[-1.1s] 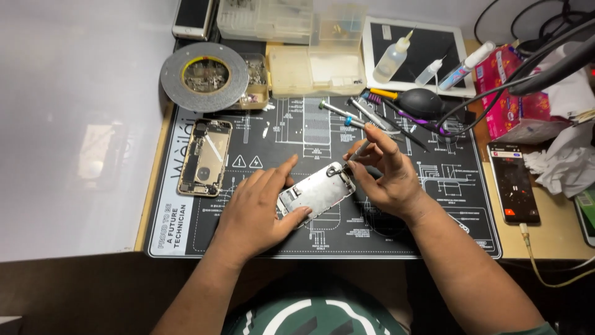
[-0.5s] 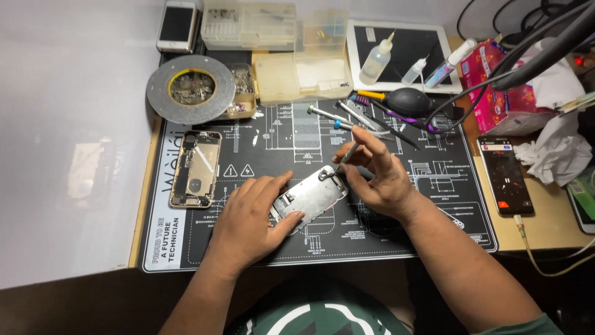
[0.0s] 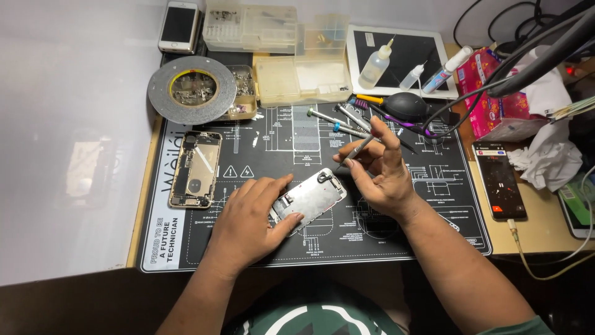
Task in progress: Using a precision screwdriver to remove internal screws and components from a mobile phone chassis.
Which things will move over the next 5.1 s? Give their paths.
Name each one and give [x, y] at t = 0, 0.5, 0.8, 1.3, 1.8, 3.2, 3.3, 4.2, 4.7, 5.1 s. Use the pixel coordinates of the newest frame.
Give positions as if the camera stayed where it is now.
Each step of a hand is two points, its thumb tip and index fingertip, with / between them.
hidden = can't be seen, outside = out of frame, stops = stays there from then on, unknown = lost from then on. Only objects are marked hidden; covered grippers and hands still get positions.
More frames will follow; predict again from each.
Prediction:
silver precision screwdriver with red cap: [357, 150] [353, 100] [306, 85] [284, 88] [329, 81] [351, 158] [352, 159] [348, 164] [349, 166] [350, 155]
right hand: [350, 164]/[374, 117] [337, 131]/[329, 120] [302, 117]/[293, 98] [288, 123]/[271, 97] [323, 109]/[307, 92] [346, 171]/[365, 125] [346, 172]/[365, 129] [346, 172]/[351, 147] [343, 175]/[352, 153] [347, 170]/[355, 134]

